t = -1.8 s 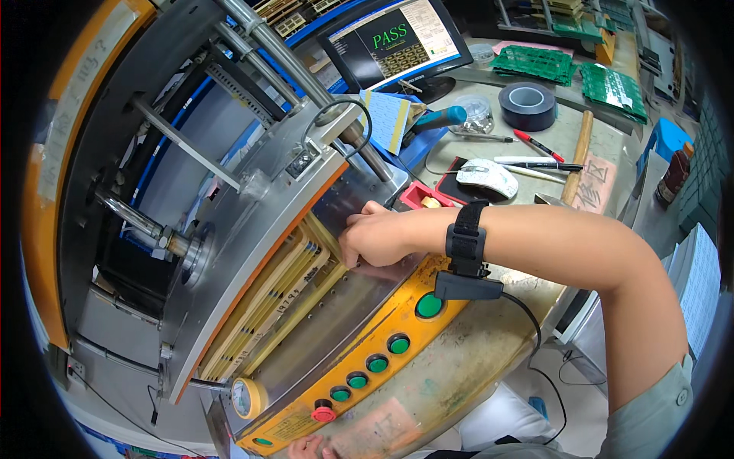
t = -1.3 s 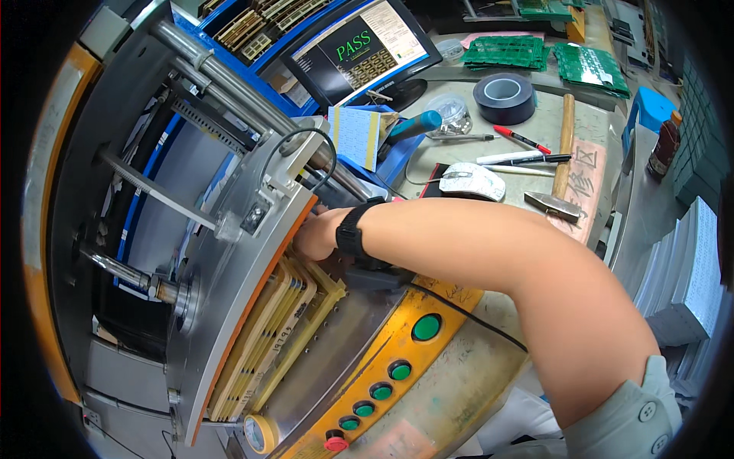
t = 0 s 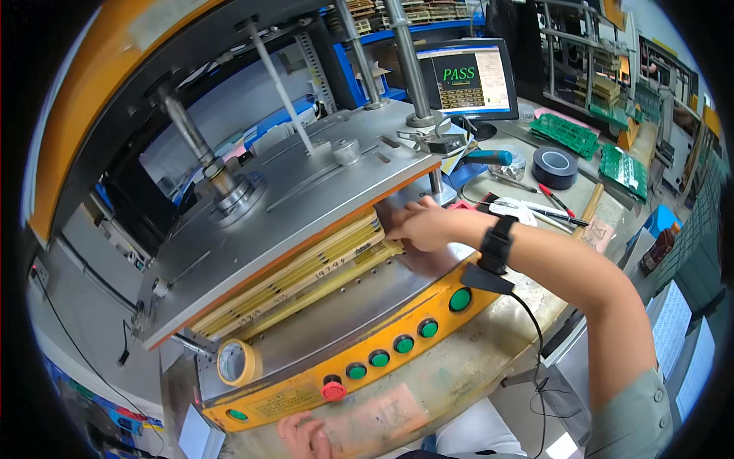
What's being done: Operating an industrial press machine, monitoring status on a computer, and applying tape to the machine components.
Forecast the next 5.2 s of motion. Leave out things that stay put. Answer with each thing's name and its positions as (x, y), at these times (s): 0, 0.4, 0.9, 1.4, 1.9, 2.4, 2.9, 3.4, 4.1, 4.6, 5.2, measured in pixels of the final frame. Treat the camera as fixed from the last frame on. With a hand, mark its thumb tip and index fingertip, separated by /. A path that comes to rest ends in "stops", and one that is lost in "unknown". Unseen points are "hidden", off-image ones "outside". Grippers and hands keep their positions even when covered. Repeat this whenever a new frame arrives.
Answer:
yellow masking tape roll: (237, 363) (237, 363) (237, 363) (256, 387) (277, 410) (274, 410) (267, 418) (270, 421) (250, 432) (238, 438) (198, 424)
left hand: (322, 434)/(319, 423) (287, 448)/(280, 434) (239, 416)/(229, 400) (273, 413)/(266, 402) (317, 431)/(308, 416) (314, 429)/(304, 419) (309, 431)/(301, 427) (309, 433)/(301, 426) (297, 445)/(291, 440) (280, 454)/(281, 449) (233, 437)/(226, 439)
right hand: (415, 240)/(389, 242) (423, 248)/(402, 249) (449, 252)/(418, 252) (312, 414)/(299, 396) (302, 434)/(284, 430) (310, 428)/(300, 436) (306, 435)/(294, 442) (306, 438)/(291, 440) (284, 424)/(277, 428) (274, 440)/(256, 427) (274, 370)/(278, 363)

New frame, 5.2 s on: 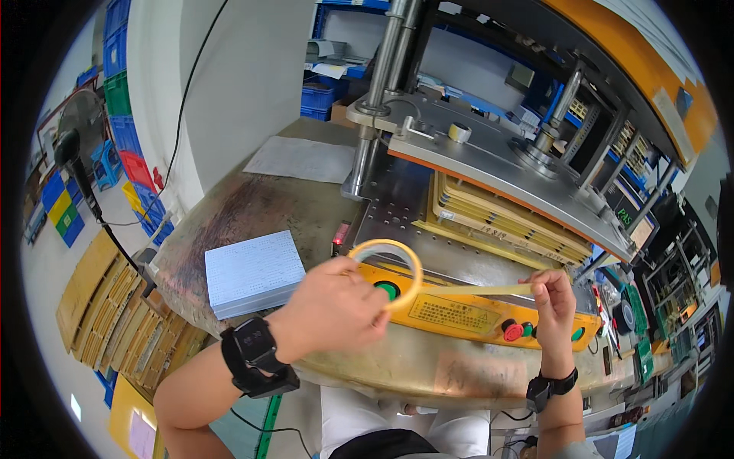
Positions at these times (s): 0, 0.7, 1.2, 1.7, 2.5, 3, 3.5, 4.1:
yellow masking tape roll: (385, 273) (342, 258) (249, 245) stops
strip of yellow masking tape: (473, 290) (453, 294) (543, 379) (522, 407) (500, 378) (504, 366) (483, 355) (478, 349)
left hand: (386, 315)/(370, 310) (343, 272)/(337, 279) (256, 259)/(250, 257) (496, 372)/(503, 375) (486, 386)/(481, 383) (483, 380)/(505, 369) (467, 367)/(487, 350) (464, 375)/(479, 356)
right hand: (535, 286)/(535, 283) (535, 313)/(540, 310) (564, 335)/(571, 330) (570, 360)/(557, 363) (544, 335)/(543, 327) (476, 359)/(499, 305) (484, 371)/(495, 313) (494, 369)/(506, 315)

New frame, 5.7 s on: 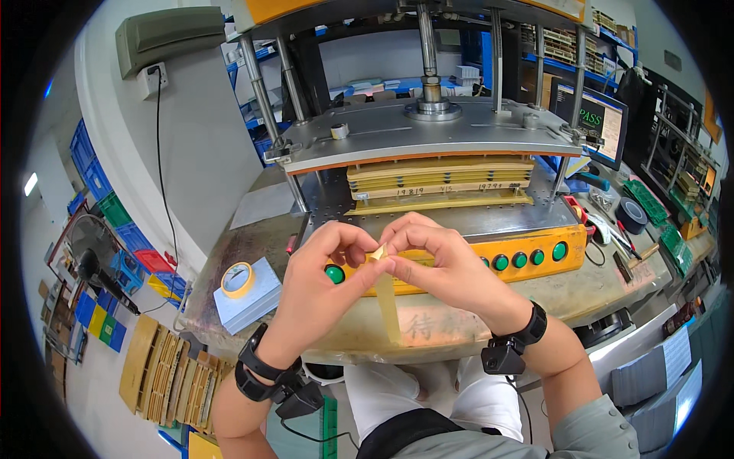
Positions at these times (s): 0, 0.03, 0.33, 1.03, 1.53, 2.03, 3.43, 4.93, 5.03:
strip of yellow masking tape: (387, 301) (386, 301) (370, 266) (325, 232) (311, 244) (342, 242) (361, 202) (367, 201) (368, 201)
left hand: (376, 268)/(364, 252) (377, 266)/(366, 252) (338, 211)/(329, 208) (272, 141)/(272, 141) (260, 171)/(260, 170) (323, 199)/(324, 199) (332, 174)/(334, 174) (351, 173)/(352, 170) (352, 172)/(353, 170)
right hand: (386, 267)/(385, 263) (384, 266)/(383, 262) (397, 253)/(380, 255) (395, 327)/(376, 330) (388, 331)/(385, 325) (372, 298)/(373, 293) (364, 222)/(367, 222) stops

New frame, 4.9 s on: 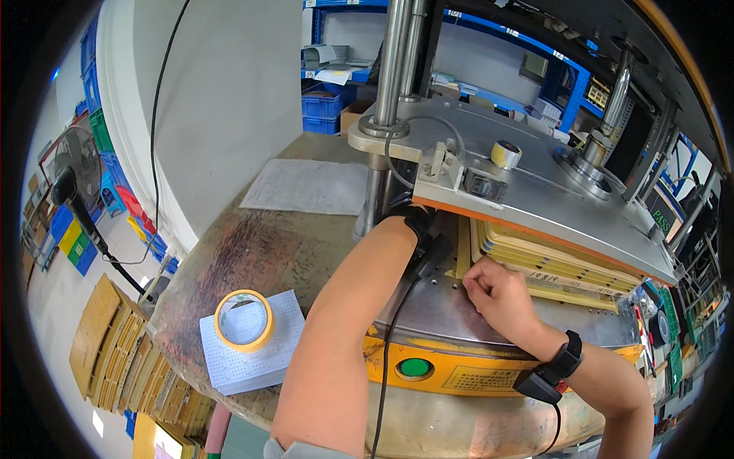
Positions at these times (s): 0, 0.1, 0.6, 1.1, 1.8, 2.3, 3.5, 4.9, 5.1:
left hand: (441, 193)/(441, 190) (443, 194)/(443, 190) (450, 197)/(451, 194) (449, 218)/(459, 212) (432, 270)/(453, 262) (431, 279)/(452, 279) (449, 207)/(449, 201) (419, 290)/(447, 274) (420, 288)/(444, 275)
right hand: (470, 284)/(472, 283) (469, 285)/(472, 283) (469, 283)/(471, 283) (467, 284)/(468, 283) (472, 322)/(473, 314) (524, 414)/(527, 409) (543, 409)/(546, 407) (546, 428)/(546, 423) (548, 427)/(547, 423)

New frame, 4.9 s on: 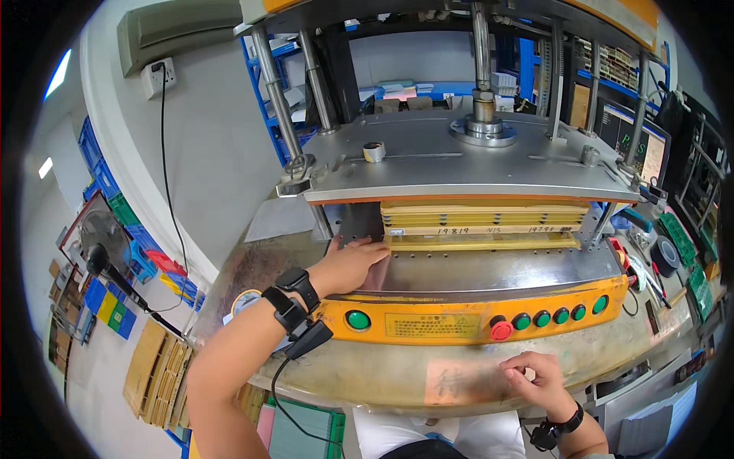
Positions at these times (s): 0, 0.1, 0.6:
right hand: (507, 373)/(505, 368) (511, 373)/(509, 369) (528, 380)/(527, 375)

